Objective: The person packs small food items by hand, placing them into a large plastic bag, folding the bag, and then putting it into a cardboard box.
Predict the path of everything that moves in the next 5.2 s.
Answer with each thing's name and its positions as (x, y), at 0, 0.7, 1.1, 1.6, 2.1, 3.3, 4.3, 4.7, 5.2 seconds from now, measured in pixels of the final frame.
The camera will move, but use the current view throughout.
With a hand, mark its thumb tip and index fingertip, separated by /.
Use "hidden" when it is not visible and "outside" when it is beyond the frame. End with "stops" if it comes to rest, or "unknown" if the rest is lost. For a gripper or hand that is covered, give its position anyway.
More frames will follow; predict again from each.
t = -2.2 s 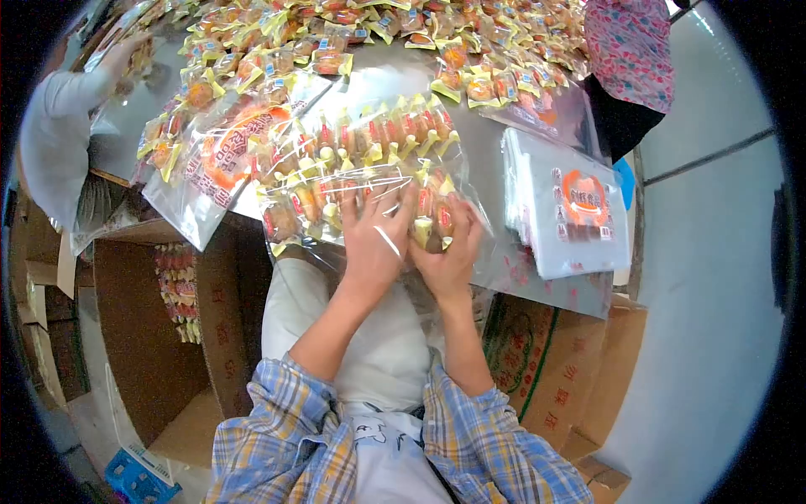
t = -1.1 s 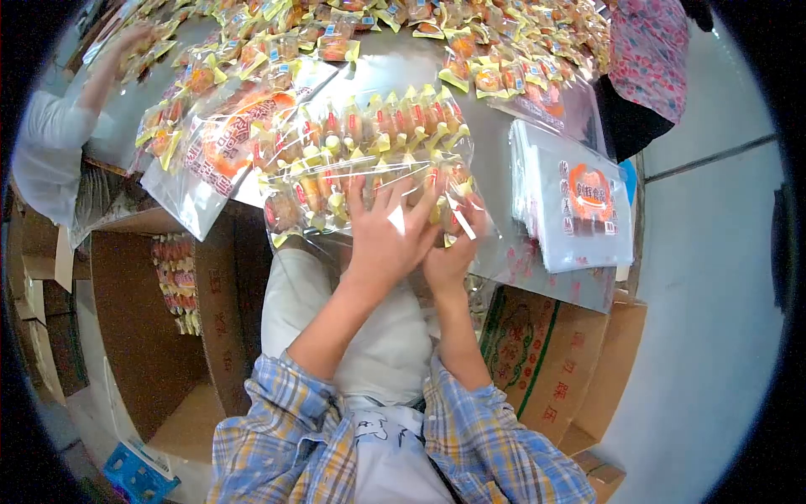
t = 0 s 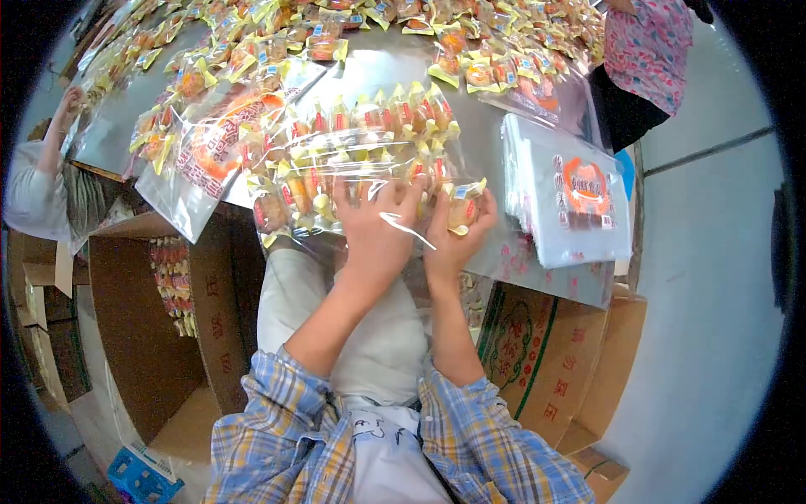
small cake in yellow-edged wrapper: (462, 209) (446, 243) (430, 227) (446, 208) (427, 193) (425, 178) hidden hidden hidden
left hand: (409, 211)/(421, 179) (410, 207)/(411, 176) (395, 211)/(398, 180) (384, 203)/(393, 176) (389, 200)/(392, 177) (381, 190)/(385, 169) (367, 197)/(361, 171) (358, 189)/(359, 160) (331, 213)/(327, 174)
right hand: (443, 196)/(484, 190) (423, 236)/(465, 221) (402, 229)/(437, 195) (438, 205)/(445, 182) (410, 206)/(426, 167) (412, 193)/(425, 155) (395, 185)/(389, 150) (385, 187)/(383, 158) (380, 201)/(370, 164)

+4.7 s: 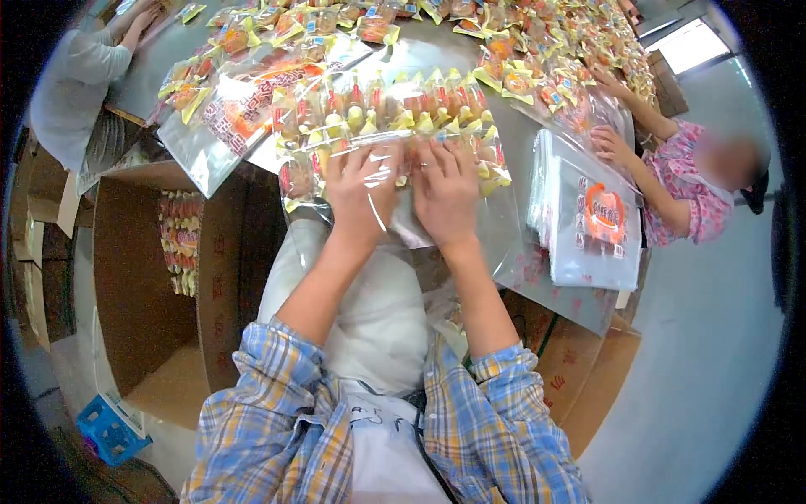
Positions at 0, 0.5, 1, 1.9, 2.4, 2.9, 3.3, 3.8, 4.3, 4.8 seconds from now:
handful of wrapped cakes: hidden hidden hidden hidden hidden hidden hidden outside outside (393, 26)
left hand: (389, 171)/(395, 143) (357, 190)/(361, 150) (355, 193)/(357, 154) (357, 257)/(335, 206) (289, 301)/(280, 286) (332, 238)/(313, 201) (336, 241)/(324, 212) (331, 245)/(325, 222) (323, 241)/(307, 222) (328, 234)/(316, 201)
right hand: (416, 175)/(419, 146) (408, 188)/(406, 149) (400, 190)/(395, 148) (376, 199)/(384, 163) (420, 288)/(414, 290) (303, 52)/(321, 4) (330, 36)/(317, 5) (415, 6)/outside (438, 7)/outside (377, 42)/(397, 9)

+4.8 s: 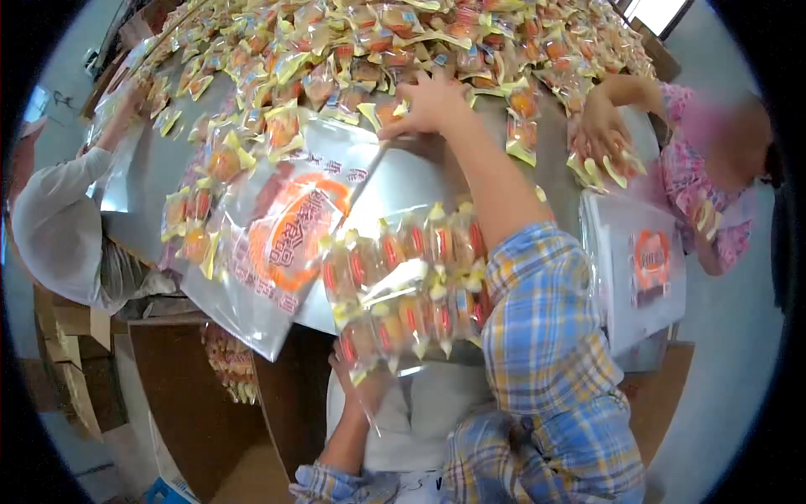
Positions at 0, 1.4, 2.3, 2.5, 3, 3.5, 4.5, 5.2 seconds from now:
large clear plastic bag of wrapped cakes: (435, 287) (435, 287) (469, 273) (468, 278) (464, 289) (470, 266) (477, 253) (471, 252)
handful of wrapped cakes: (405, 108) (479, 440) (464, 395) (458, 398) (484, 400) (496, 344) (509, 320) (522, 345)
left hand: (390, 355)/(370, 327) (400, 428)/(360, 413) (409, 379)/(401, 361) (409, 382)/(398, 369) (407, 385)/(394, 378) (460, 395)/(458, 379) (497, 298)/(513, 260) (545, 307)/(573, 278)
right hand: (393, 135)/(403, 83) (462, 458)/(474, 411) (452, 425)/(459, 361) (455, 428)/(454, 361) (478, 425)/(477, 365) (482, 367)/(512, 293) (495, 335)/(522, 268) (475, 353)/(498, 313)

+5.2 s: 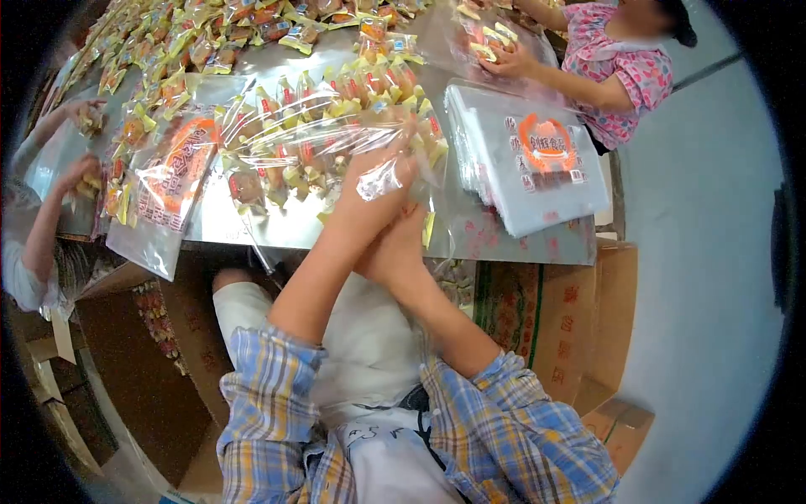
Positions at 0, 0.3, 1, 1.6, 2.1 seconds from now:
left hand: (399, 180)/(422, 146) (408, 156)/(420, 123) (410, 141)/(410, 127) (433, 152)/(430, 110) (405, 139)/(407, 113)

